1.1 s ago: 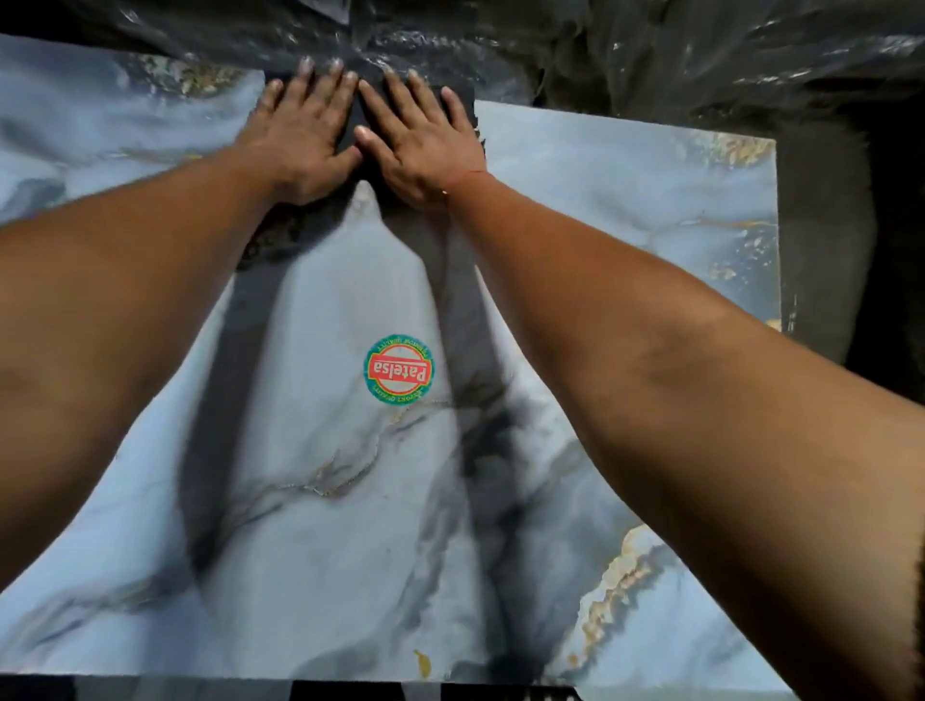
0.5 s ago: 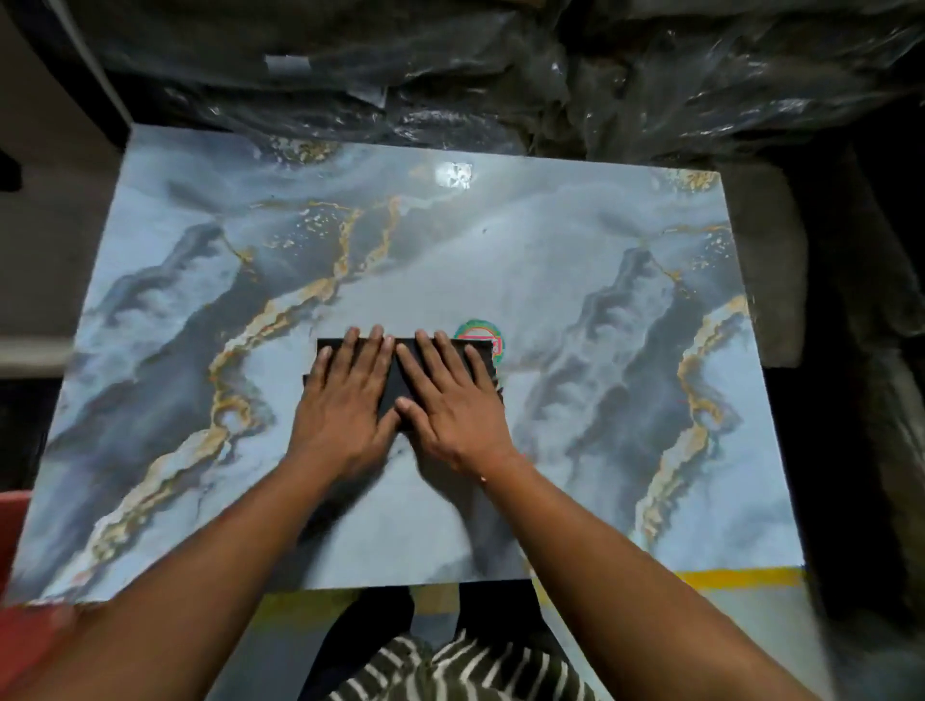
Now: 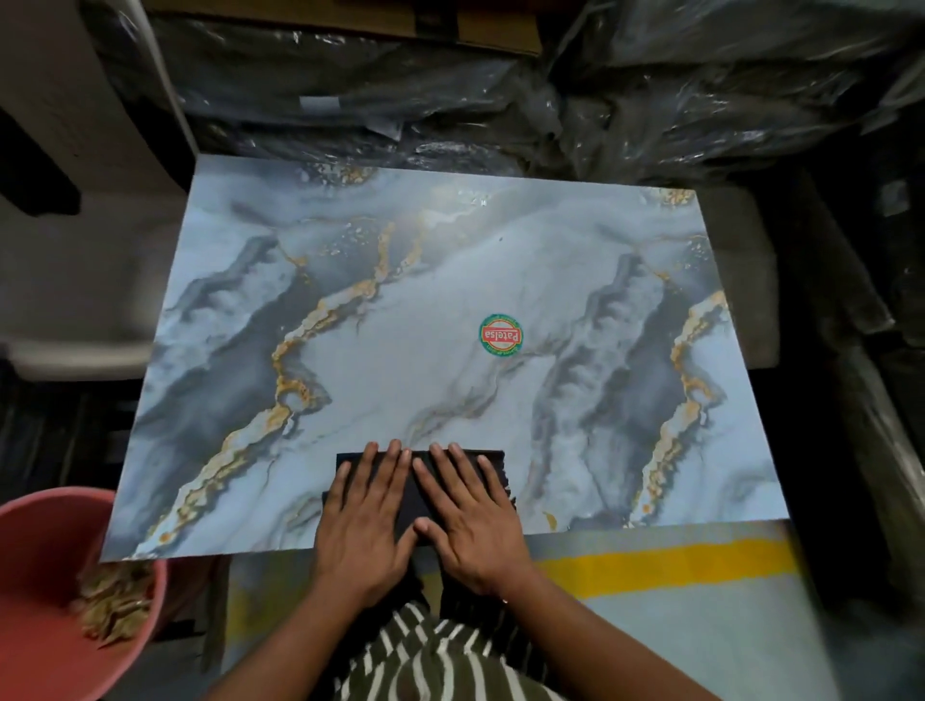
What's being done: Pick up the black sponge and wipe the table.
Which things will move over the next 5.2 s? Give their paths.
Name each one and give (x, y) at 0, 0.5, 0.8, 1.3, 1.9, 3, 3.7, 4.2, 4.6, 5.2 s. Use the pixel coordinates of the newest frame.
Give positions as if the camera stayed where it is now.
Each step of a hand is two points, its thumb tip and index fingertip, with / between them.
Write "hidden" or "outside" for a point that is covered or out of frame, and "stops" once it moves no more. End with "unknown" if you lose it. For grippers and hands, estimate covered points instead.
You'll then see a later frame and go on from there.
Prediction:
black rectangular sponge: (415, 494) (401, 344) (403, 251) (390, 191) (367, 302) (285, 448) (262, 187) (252, 187) (236, 300) (196, 523)
left hand: (417, 520)/(399, 459) (407, 361)/(387, 311) (406, 264)/(388, 226) (393, 197)/(380, 159) (370, 316)/(354, 273) (285, 474)/(273, 415) (259, 197)/(251, 161) (247, 199)/(238, 158) (231, 320)/(220, 270) (193, 585)/(189, 482)
right hand: (424, 515)/(426, 459) (409, 361)/(410, 324) (407, 263)/(405, 235) (397, 188)/(398, 162) (373, 315)/(377, 281) (288, 468)/(295, 414) (261, 188)/(268, 161) (250, 191)/(258, 162) (232, 312)/(244, 274) (168, 582)/(202, 481)

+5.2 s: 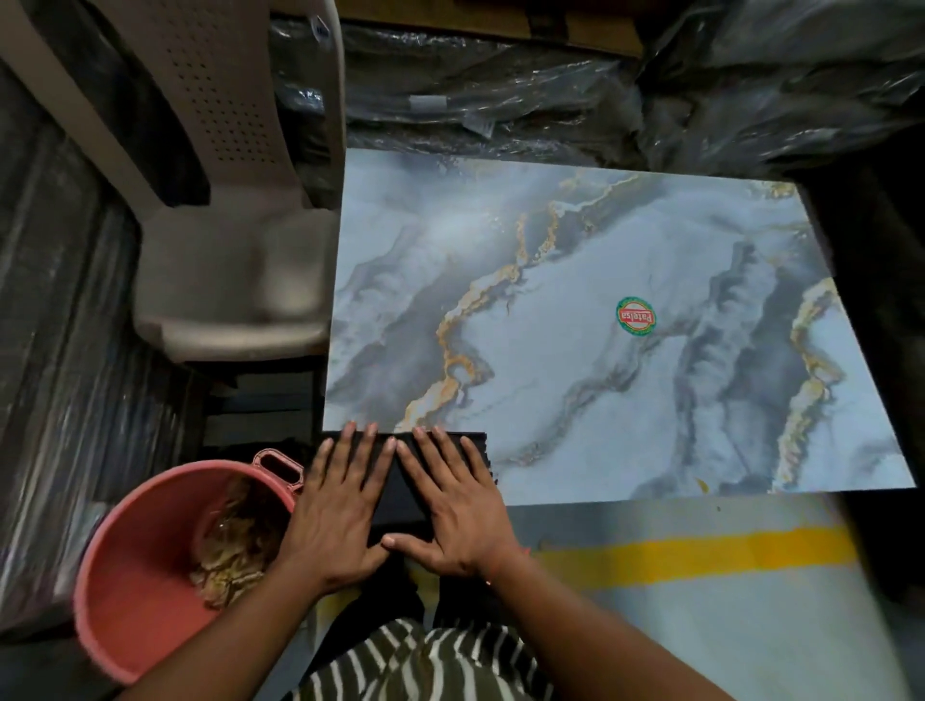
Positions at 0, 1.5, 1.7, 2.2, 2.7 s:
black rectangular sponge: (400, 480) (244, 428) (230, 390) (223, 299) (244, 297)
left hand: (397, 537)/(385, 444) (178, 458)/(197, 397) (164, 405)/(183, 345) (178, 300)/(204, 269) (235, 334)/(218, 284)
right hand: (391, 530)/(408, 441) (285, 410)/(287, 403) (258, 372)/(273, 369) (258, 286)/(254, 279) (274, 317)/(271, 288)

